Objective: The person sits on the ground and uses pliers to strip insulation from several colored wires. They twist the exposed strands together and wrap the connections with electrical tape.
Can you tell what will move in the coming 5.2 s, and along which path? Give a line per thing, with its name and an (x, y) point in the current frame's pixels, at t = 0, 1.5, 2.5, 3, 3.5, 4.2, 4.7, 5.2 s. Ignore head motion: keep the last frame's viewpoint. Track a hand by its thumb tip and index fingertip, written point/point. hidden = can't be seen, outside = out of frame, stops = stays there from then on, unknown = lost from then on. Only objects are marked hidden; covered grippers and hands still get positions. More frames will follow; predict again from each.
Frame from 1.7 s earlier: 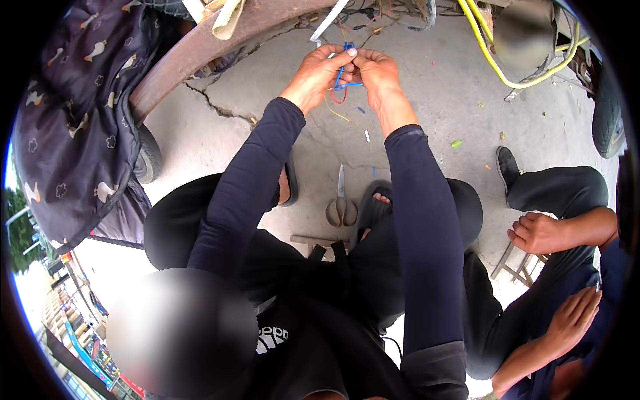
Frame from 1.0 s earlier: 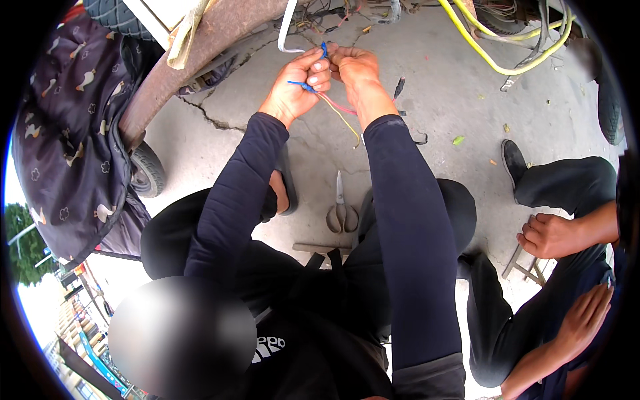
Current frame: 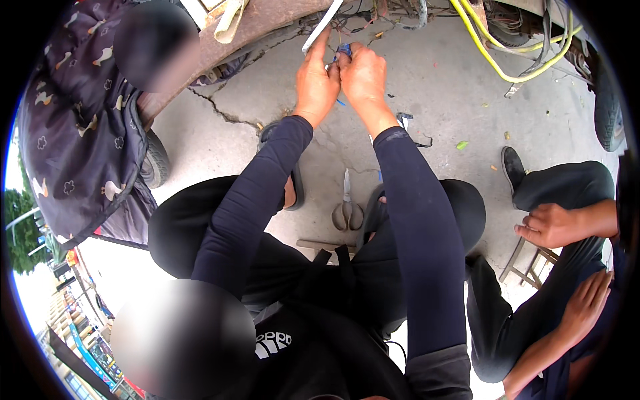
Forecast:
red, yellow and blue wire bundle with blue tape: (338, 70) (344, 52) (329, 59) (334, 83) (329, 78) (340, 78) (328, 80) (334, 83)
left hand: (341, 61)/(327, 30) (338, 54)/(330, 31) (335, 62)/(320, 39) (336, 56)/(333, 56) (333, 48)/(344, 53) (339, 69)/(333, 48) (330, 55)/(337, 62) (336, 52)/(342, 52)
right hand: (345, 54)/(349, 54) (342, 41)/(344, 39) (331, 48)/(334, 38) (346, 51)/(345, 49) (350, 56)/(343, 57) (342, 53)/(346, 50) (355, 53)/(347, 55) (361, 61)/(353, 63)

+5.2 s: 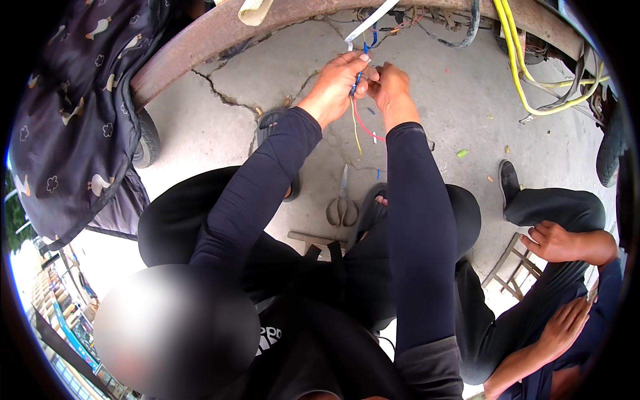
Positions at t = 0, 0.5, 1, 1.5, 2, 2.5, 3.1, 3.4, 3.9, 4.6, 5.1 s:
red, yellow and blue wire bundle with blue tape: (355, 88) (348, 108) (341, 119) (341, 96) (336, 103) (353, 100) (361, 111) (381, 115) (387, 135) (358, 112) (432, 91)
left hand: (368, 57)/(371, 56) (359, 76)/(330, 43) (355, 71)/(335, 53) (348, 63)/(348, 69) (344, 61)/(352, 76) (363, 69)/(356, 74) (355, 70)/(361, 89) (378, 89)/(375, 101) (385, 93)/(389, 86) (379, 53)/(384, 50) (447, 23)/(442, 28)
right hand: (385, 66)/(376, 66) (348, 58)/(346, 43) (344, 54)/(345, 47) (365, 45)/(357, 46) (367, 68)/(364, 75) (371, 84)/(371, 95) (379, 107)/(377, 115) (392, 128)/(390, 135) (390, 163)/(389, 170) (384, 75)/(390, 65) (441, 43)/(435, 43)

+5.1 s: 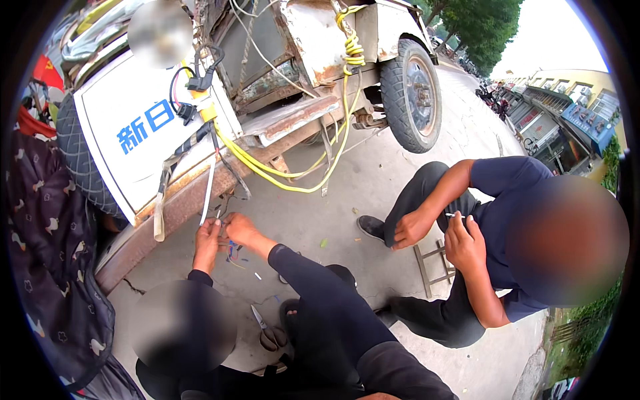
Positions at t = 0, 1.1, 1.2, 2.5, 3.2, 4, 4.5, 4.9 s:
red, yellow and blue wire bundle with blue tape: (231, 247) (277, 225) (274, 225) (213, 279) (248, 303) (208, 320) (242, 339) (247, 339)
left hand: (218, 221)/(220, 221) (260, 197)/(257, 199) (258, 196)/(255, 198) (206, 234)/(210, 235) (224, 263)/(229, 266) (214, 327)/(217, 319) (235, 335)/(239, 331) (227, 344)/(234, 343)
right hand: (224, 226)/(225, 225) (269, 202)/(269, 200) (266, 200)/(267, 199) (213, 252)/(218, 256) (254, 288)/(246, 292) (241, 330)/(237, 341) (248, 308)/(243, 311) (268, 299)/(261, 297)

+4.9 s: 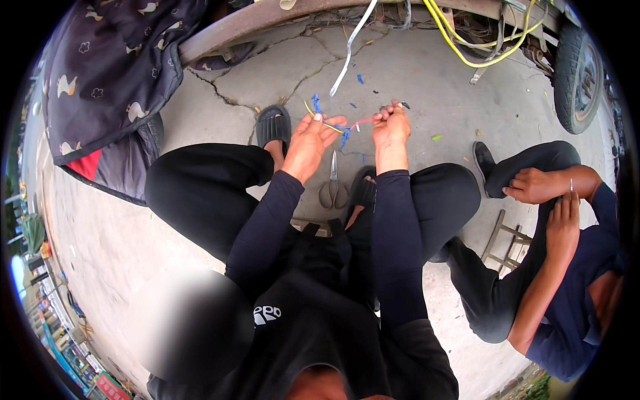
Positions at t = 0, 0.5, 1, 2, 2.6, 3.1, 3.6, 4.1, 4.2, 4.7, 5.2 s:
red, yellow and blue wire bundle with blue tape: (343, 128) (365, 144) (349, 138) (331, 85) (328, 72) (348, 93) (354, 104) (369, 98) (373, 102) (373, 130) (356, 139)
metal scissors with brown handles: (333, 182) (333, 182) (333, 182) (333, 182) (339, 161) (412, 132) (380, 137) (369, 142) (368, 141) (386, 148) (380, 150)
left hand: (320, 112)/(329, 117) (355, 139)/(362, 151) (307, 123)/(289, 117) (330, 90)/(336, 89) (323, 66)/(333, 67) (354, 78)/(354, 81) (360, 84)/(361, 80) (368, 97)/(367, 97) (372, 103)/(371, 104) (390, 112)/(384, 116) (382, 114)/(381, 119)
right hand: (394, 102)/(386, 97) (384, 103)/(377, 100) (382, 97)/(376, 92) (360, 108)/(355, 117) (331, 169)/(338, 160) (408, 114)/(406, 116) (384, 139)/(388, 118) (379, 141)/(388, 116) (379, 140)/(388, 116) (387, 147)/(391, 137) (382, 150)/(383, 138)

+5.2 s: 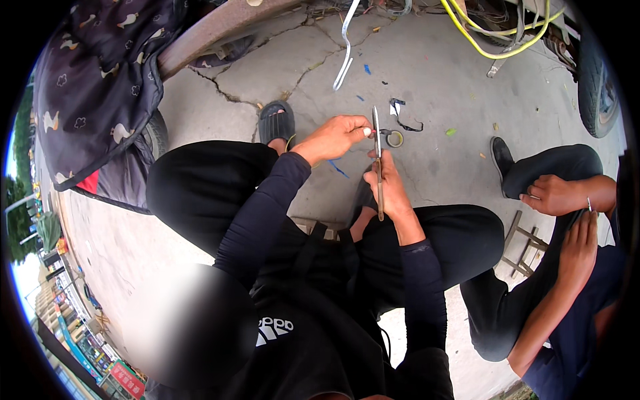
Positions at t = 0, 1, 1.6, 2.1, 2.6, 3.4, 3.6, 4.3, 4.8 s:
red, yellow and blue wire bundle with blue tape: (338, 162) (290, 108) (337, 114) (296, 104) (344, 108) (320, 163) (316, 171) (310, 176) (305, 131)
metal scissors with brown handles: (379, 160) (324, 135) (332, 140) (340, 126) (338, 135) (338, 141) (334, 137) (327, 146) (311, 163)
left hand: (368, 131)/(369, 136) (330, 111)/(340, 110) (335, 117)/(346, 118) (343, 114)/(344, 117) (342, 113)/(342, 114) (339, 118)/(333, 120) (336, 120)/(334, 122) (328, 117)/(336, 126) (320, 133)/(315, 129)
right hand: (368, 174)/(372, 158) (352, 162)/(366, 136) (352, 166)/(362, 139) (366, 156)/(375, 125) (361, 161)/(370, 136) (365, 161)/(370, 134) (364, 156)/(371, 132) (334, 182)/(341, 145) (344, 182)/(352, 141)

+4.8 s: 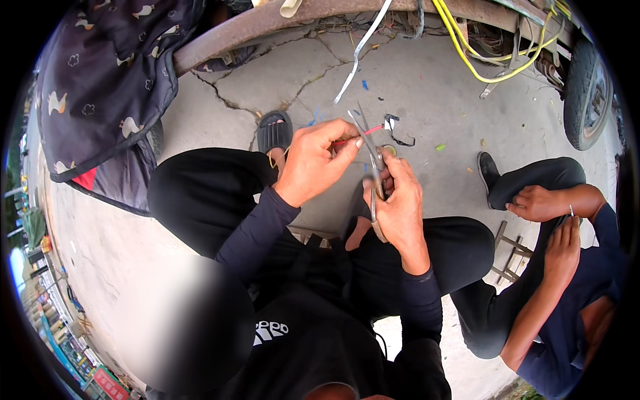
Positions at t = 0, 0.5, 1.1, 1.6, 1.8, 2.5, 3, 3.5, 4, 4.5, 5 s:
red, yellow and blue wire bundle with blue tape: (345, 140) (367, 138) (349, 145) (301, 220) (291, 223) (311, 197) (302, 193) (298, 195) (259, 200) (307, 173) (385, 119)
metal scissors with brown handles: (377, 166) (381, 167) (371, 169) (377, 168) (376, 170) (369, 159) (362, 160) (436, 149) (358, 177) (356, 158) (417, 125)
left hand: (359, 143)/(354, 140) (357, 143)/(357, 137) (348, 152)/(348, 141) (348, 156)/(349, 150) (349, 157)/(353, 167) (347, 127)/(354, 136) (343, 130)/(347, 138) (311, 127)/(317, 130) (190, 125)/(230, 150) (222, 187)/(264, 159) (314, 105)/(371, 120)
right hand: (371, 186)/(380, 151) (376, 184)/(381, 153) (369, 187)/(374, 158) (379, 181)/(378, 155) (380, 186)/(376, 159) (350, 188)/(355, 149) (353, 185)/(357, 150) (421, 154)/(420, 140) (337, 178)/(343, 167) (323, 172)/(337, 152) (390, 129)/(401, 111)

